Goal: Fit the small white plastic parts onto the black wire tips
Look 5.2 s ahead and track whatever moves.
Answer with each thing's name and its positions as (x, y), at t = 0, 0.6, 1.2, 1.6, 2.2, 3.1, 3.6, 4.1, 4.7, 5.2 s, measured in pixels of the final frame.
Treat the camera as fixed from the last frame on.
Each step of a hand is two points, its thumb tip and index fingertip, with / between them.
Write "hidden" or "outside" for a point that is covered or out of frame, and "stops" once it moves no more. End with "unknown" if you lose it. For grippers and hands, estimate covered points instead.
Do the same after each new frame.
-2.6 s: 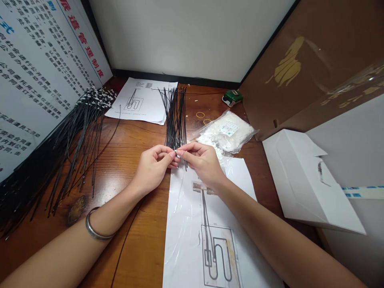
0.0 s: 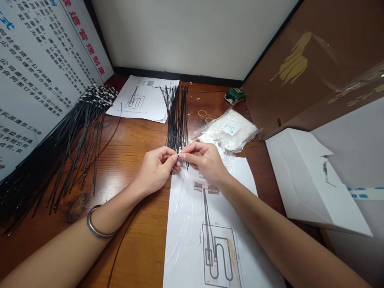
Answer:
thin black wire: (127, 229) (131, 228) (131, 228) (130, 228) (134, 227) (135, 223) stops
left hand: (181, 156)/(180, 160) (183, 152)/(182, 157) (180, 152)/(179, 159) (179, 153)/(179, 160) (178, 149)/(177, 155) (181, 150)/(179, 154) (182, 151)/(182, 156) (180, 154)/(182, 161) (180, 160)/(183, 165) (180, 163)/(183, 165)
right hand: (179, 155)/(183, 155) (180, 149)/(182, 151) (179, 151)/(181, 153) (178, 152)/(180, 153) (178, 151)/(177, 146) (179, 151)/(178, 149) (181, 149)/(178, 147) (185, 153)/(180, 152) (185, 157)/(182, 156) (185, 157)/(184, 157)

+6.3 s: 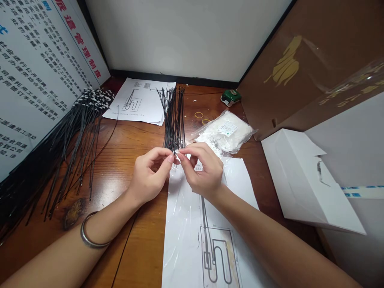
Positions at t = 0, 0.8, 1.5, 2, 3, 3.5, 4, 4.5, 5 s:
small white plastic part: (176, 153) (175, 154) (180, 147) (182, 147) hidden hidden hidden hidden hidden
thin black wire: hidden hidden hidden hidden hidden hidden hidden (157, 182) (145, 202)
left hand: (174, 157)/(174, 160) (175, 156)/(175, 159) (177, 159)/(179, 157) (175, 158)/(183, 152) (107, 121)/(101, 109) (164, 163)/(154, 166) (162, 168)/(156, 178) (159, 190)/(147, 205) (164, 144)/(167, 156)
right hand: (181, 154)/(179, 154) (180, 156)/(177, 156) (184, 149)/(181, 150) (187, 145)/(185, 147) (224, 146)/(215, 142) (225, 146)/(217, 147) (205, 134)/(202, 139) (166, 171)/(163, 174) (136, 261)/(134, 262)

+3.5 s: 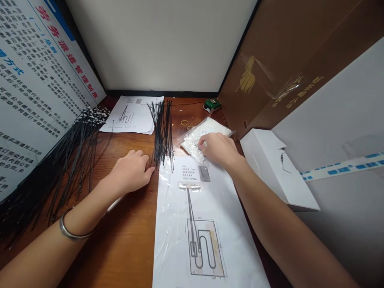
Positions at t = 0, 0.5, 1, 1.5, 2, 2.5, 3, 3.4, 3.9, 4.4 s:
thin black wire: hidden hidden (144, 180) (135, 199) (131, 214) (131, 217) (132, 213) (131, 215) stops
left hand: (154, 167)/(146, 170) (150, 170)/(146, 179) (145, 186)/(135, 199) (152, 150)/(156, 161) (156, 147)/(161, 148) (160, 153)/(162, 153) (161, 152)/(162, 155) (161, 154)/(161, 156) (162, 155)/(161, 159) (162, 156)/(162, 161)
right hand: (207, 148)/(201, 150) (183, 139)/(181, 143) (151, 171)/(149, 174) (126, 242)/(125, 244) unknown

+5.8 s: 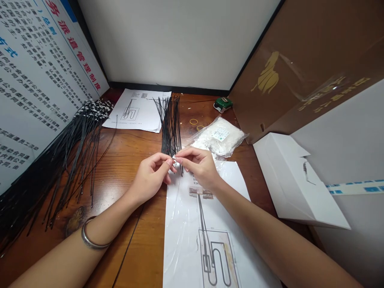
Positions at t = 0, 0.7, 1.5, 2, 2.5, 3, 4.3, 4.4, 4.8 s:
thin black wire: (134, 229) (133, 230) (134, 230) (133, 230) (133, 230) (133, 231) (90, 164) (75, 163) hidden
small white plastic part: (175, 158) (174, 159) (173, 159) (172, 160) (172, 160) (172, 160) (104, 129) hidden hidden
left hand: (175, 159)/(175, 165) (174, 162)/(175, 166) (175, 161)/(172, 164) (173, 161)/(171, 163) (173, 161)/(171, 164) (173, 161)/(171, 164) (101, 128)/(105, 132) (91, 122)/(90, 125) (159, 142)/(154, 152)
right hand: (176, 159)/(177, 159) (175, 160)/(176, 161) (174, 160)/(176, 160) (173, 160)/(175, 161) (173, 161)/(174, 161) (172, 160)/(173, 161) (224, 149)/(213, 147) (223, 149)/(211, 146) (219, 146)/(215, 151)

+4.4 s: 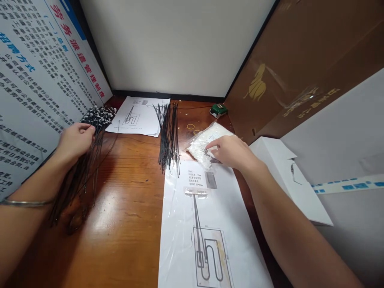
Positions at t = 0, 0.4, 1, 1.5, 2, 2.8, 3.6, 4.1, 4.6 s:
thin black wire: hidden hidden hidden hidden hidden (167, 143) (168, 141) (168, 166) (165, 175)
left hand: (97, 127)/(95, 130) (157, 146)/(153, 155) (165, 152)/(166, 154) (154, 138)/(152, 140) (137, 120)/(137, 108) (167, 142)/(164, 145) (169, 136)/(166, 144) (173, 159)/(170, 164) (170, 166)/(167, 168)
right hand: (217, 153)/(206, 150) (214, 149)/(210, 154) (216, 151)/(211, 151) (214, 152)/(209, 153) (215, 151)/(209, 153) (211, 145)/(205, 148) (202, 146)/(199, 150) (173, 152)/(171, 155) (178, 151)/(175, 154)

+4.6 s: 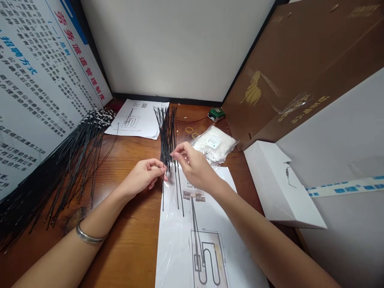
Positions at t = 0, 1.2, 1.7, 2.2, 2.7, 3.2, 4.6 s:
thin black wire: (164, 178) (157, 174) (157, 176) (157, 177) (157, 176) (158, 172) (159, 182)
thin black wire: (193, 120) (195, 117) (179, 115) (176, 102) (180, 103) (180, 158) (152, 187)
left hand: (168, 168)/(166, 170) (163, 160)/(164, 165) (164, 161)/(165, 167) (164, 159)/(165, 167) (163, 160)/(165, 166) (164, 159)/(165, 163) (164, 164)/(163, 171)
right hand: (176, 153)/(174, 156) (178, 116)/(176, 116) (178, 112)/(178, 111) (178, 101)/(177, 101) (184, 100)/(182, 101) (186, 165)/(181, 165) (154, 192)/(150, 197)

